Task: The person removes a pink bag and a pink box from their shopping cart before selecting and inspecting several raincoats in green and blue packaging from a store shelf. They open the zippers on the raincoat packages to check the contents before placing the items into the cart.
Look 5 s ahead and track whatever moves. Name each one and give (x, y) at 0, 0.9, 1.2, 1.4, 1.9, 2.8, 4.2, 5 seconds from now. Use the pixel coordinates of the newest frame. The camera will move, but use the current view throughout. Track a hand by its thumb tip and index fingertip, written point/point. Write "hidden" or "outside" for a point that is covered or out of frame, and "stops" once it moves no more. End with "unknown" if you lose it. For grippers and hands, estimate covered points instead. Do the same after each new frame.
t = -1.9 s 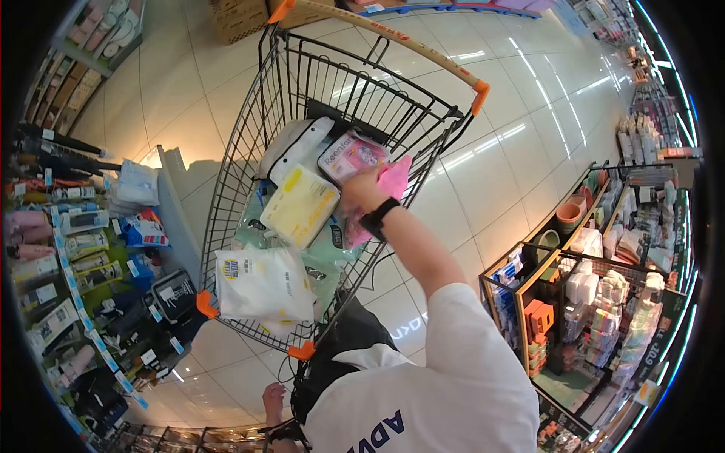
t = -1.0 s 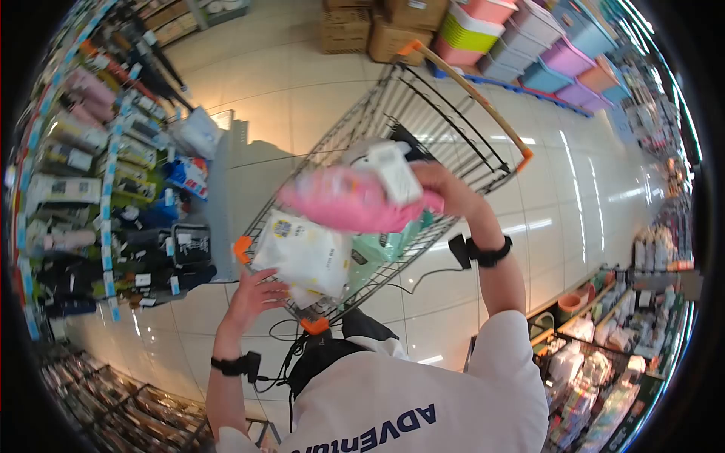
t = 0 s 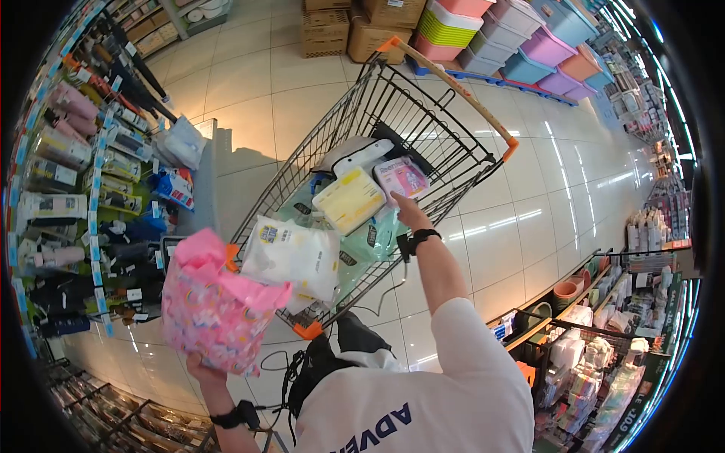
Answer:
pink rainbow-print bag: (217, 308) (227, 311) (215, 350) (217, 403) (240, 446) outside outside outside
pink zippered Reenfar box: (402, 179) (412, 170) (395, 175) (380, 216) (285, 360) (242, 426) outside outside
shopping cart with orange handle: (368, 198) (368, 198) (368, 198) (368, 198) (368, 198) (352, 203) (306, 298) (230, 377)
left hand: (199, 357)/(195, 322) (206, 359)/(202, 322) (207, 399)/(197, 359) (218, 436)/(203, 400) outside/(225, 434) outside outside outside
right hand: (387, 193)/(394, 194) (417, 189)/(418, 189) (416, 203)/(411, 195) (401, 241)/(380, 220) (306, 386)/(293, 354) (316, 345)/(309, 320) (274, 375)/(271, 359) (215, 402)/(213, 394)

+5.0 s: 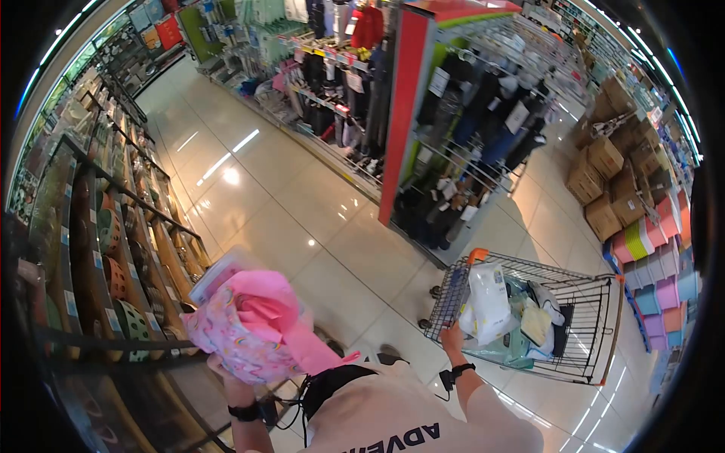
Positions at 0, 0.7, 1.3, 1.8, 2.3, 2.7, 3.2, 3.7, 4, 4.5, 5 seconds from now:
pink rainbow-print bag: (256, 328) (184, 196) (176, 127) (173, 99) (172, 82) (184, 67) (176, 57) (181, 56) (178, 58) (174, 62) (175, 64)
pink zippered Reenfar box: (221, 277) (188, 157) (186, 99) (189, 84) (190, 73) (196, 54) (187, 45) (190, 39) (188, 40) stops
shopping cart with orange handle: (523, 317) (447, 301) (367, 255) (301, 199) (254, 152) (229, 86) stops
left hand: (221, 355)/(224, 331) (155, 205)/(169, 202) (153, 131)/(165, 128) (156, 100)/(166, 99) (166, 80)/(174, 81) (176, 64)/(185, 61) (169, 60)/(184, 49) (174, 58)/(188, 50) (175, 54)/(188, 49) (170, 57)/(182, 55) (170, 60)/(182, 58)
right hand: (445, 330)/(452, 323) (365, 283)/(372, 278) (306, 229)/(322, 228) (269, 183)/(275, 180) (246, 141)/(248, 142) (197, 49)/(204, 45) (190, 43)/(192, 42) (186, 36)/(193, 33) (192, 31)/(195, 30) stops

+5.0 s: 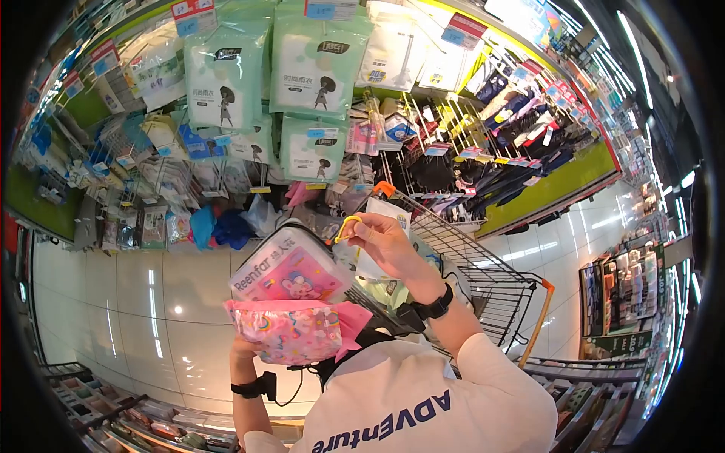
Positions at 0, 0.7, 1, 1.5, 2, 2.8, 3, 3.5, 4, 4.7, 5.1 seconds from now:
pink rainbow-print bag: (292, 331) (330, 267) (316, 278) (309, 285) (306, 289) (302, 302) (306, 304) (305, 307) (298, 303) (246, 275) (165, 286)
pink zippered Reenfar box: (292, 272) (352, 197) (397, 166) (385, 161) (375, 155) (369, 170) (383, 154) (372, 131) stops
left hand: (265, 338)/(261, 299) (318, 267)/(317, 249) (312, 277)/(310, 262) (302, 286)/(292, 271) (301, 295)/(288, 276) (294, 313)/(280, 293) (301, 315)/(285, 296) (299, 319)/(282, 301) (291, 317)/(272, 296) (208, 296)/(216, 271) (127, 305)/(146, 285)
right hand: (361, 228)/(349, 224) (384, 177)/(377, 175) (393, 159)/(390, 161) (386, 143)/(383, 141) (377, 122)/(376, 121) (376, 152)/(378, 145) (395, 138)/(393, 138) (388, 127)/(386, 130) (394, 152)/(402, 143) (311, 273)/(290, 253) (234, 312)/(230, 295)

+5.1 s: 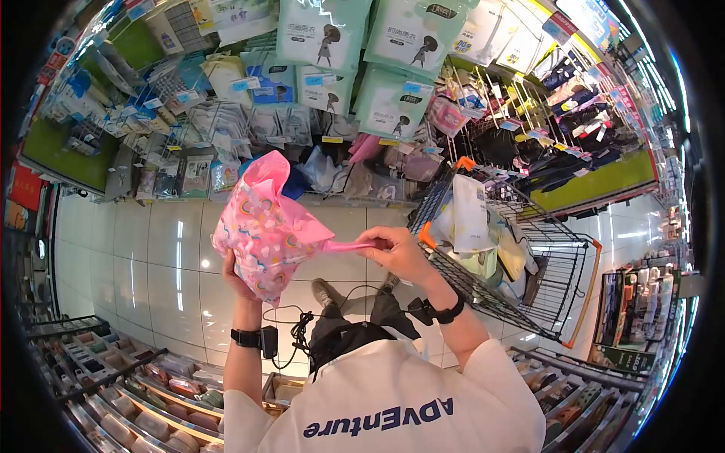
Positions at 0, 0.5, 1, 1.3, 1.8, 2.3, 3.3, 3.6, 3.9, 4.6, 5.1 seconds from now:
pink rainbow-print bag: (266, 232) (252, 242) (334, 209) (372, 182) (392, 165) (391, 160) (414, 161) stops
white raincoat package: (470, 213) (470, 213) (470, 213) (470, 213) (470, 213) (470, 213) (470, 213) (473, 215) (475, 212) (472, 209) (554, 222)
left hand: (227, 251)/(245, 230) (226, 249)/(244, 235) (249, 236)/(266, 246) (238, 230)/(250, 242) (251, 226)/(259, 238) (256, 237)/(262, 248) (261, 249)/(264, 255) (292, 269)/(291, 274) (352, 256)/(347, 259) (387, 251)/(383, 252) (504, 209)/(508, 176)
right hand: (363, 252)/(358, 238) (302, 248)/(303, 251) (350, 193)/(344, 188) (385, 171)/(384, 166) (385, 149)/(387, 147) (379, 143)/(388, 142) (464, 247)/(472, 246) (454, 247)/(469, 229) (469, 251)/(477, 229) (469, 239)/(473, 226) (564, 230)/(556, 209)

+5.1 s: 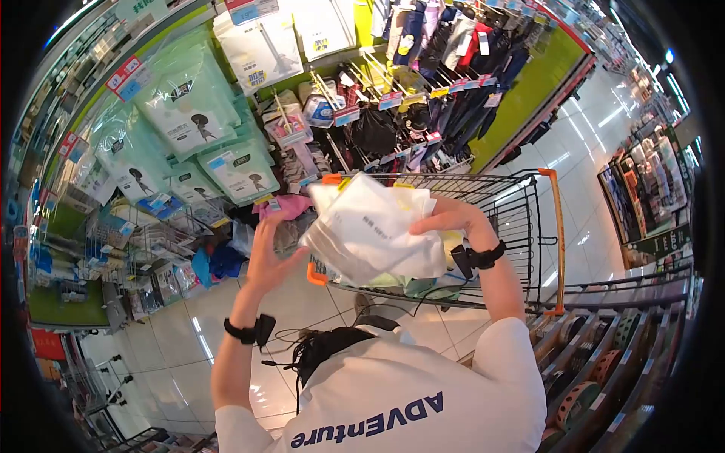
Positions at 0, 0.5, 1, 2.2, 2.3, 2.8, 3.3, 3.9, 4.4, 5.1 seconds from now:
white raincoat package: (383, 229) (404, 228) (360, 196) (287, 182) (281, 158) (280, 96) (298, 96) (264, 56) stops
white raincoat package: (351, 240) (332, 256) (251, 222) (240, 221) (232, 197) (204, 141) (190, 145) (205, 126) (369, 67) (371, 44)
left hand: (304, 249)/(287, 215) (309, 251)/(312, 238) (217, 235)/(209, 219) (243, 174)/(245, 174) (235, 165)/(236, 161) (201, 158)/(200, 153) (195, 170)/(193, 163) (216, 153)/(213, 138) (356, 116)/(334, 58) (351, 44)/(352, 45)
right hand: (414, 227)/(397, 202) (430, 181)/(383, 197) (382, 203)/(372, 199) (319, 155)/(321, 137) (318, 131)/(324, 116) (300, 67)/(311, 59) (312, 63)/(326, 52) (247, 131)/(249, 115) (394, 99)/(404, 97) (375, 148)/(384, 137)

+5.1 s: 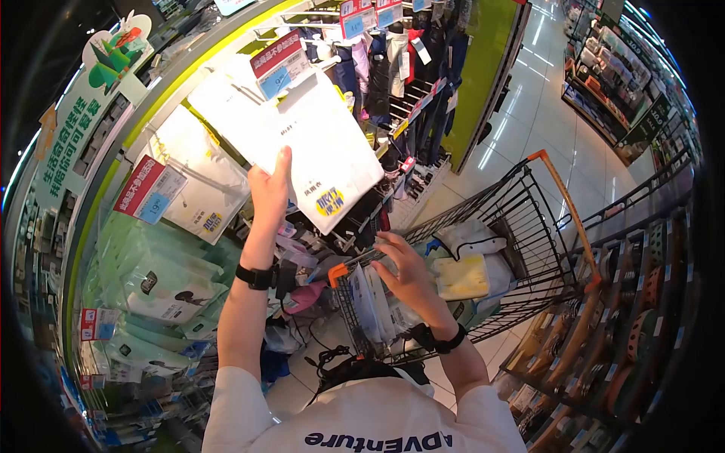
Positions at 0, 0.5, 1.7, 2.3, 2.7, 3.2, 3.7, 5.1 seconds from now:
white raincoat package: (315, 153) (318, 157) (321, 159) (326, 163) (265, 123) (267, 126) (267, 126) hidden
yellow zippered box: (461, 277) (461, 277) (461, 277) (461, 277) (461, 277) (463, 275) (457, 272) (350, 377)
left hand: (288, 151)/(288, 146) (279, 144)/(280, 143) (291, 150)/(292, 156) (286, 150)/(286, 147) (251, 123)/(252, 137) (329, 289)/(331, 282) (356, 319)/(355, 310) (324, 383)/(314, 375)
right hand: (375, 264)/(379, 245) (387, 284)/(388, 272) (389, 298)/(390, 287) (393, 302)/(394, 291) (396, 309)/(398, 299) (460, 292)/(457, 268) (471, 266)/(470, 262) (430, 314)/(437, 293)

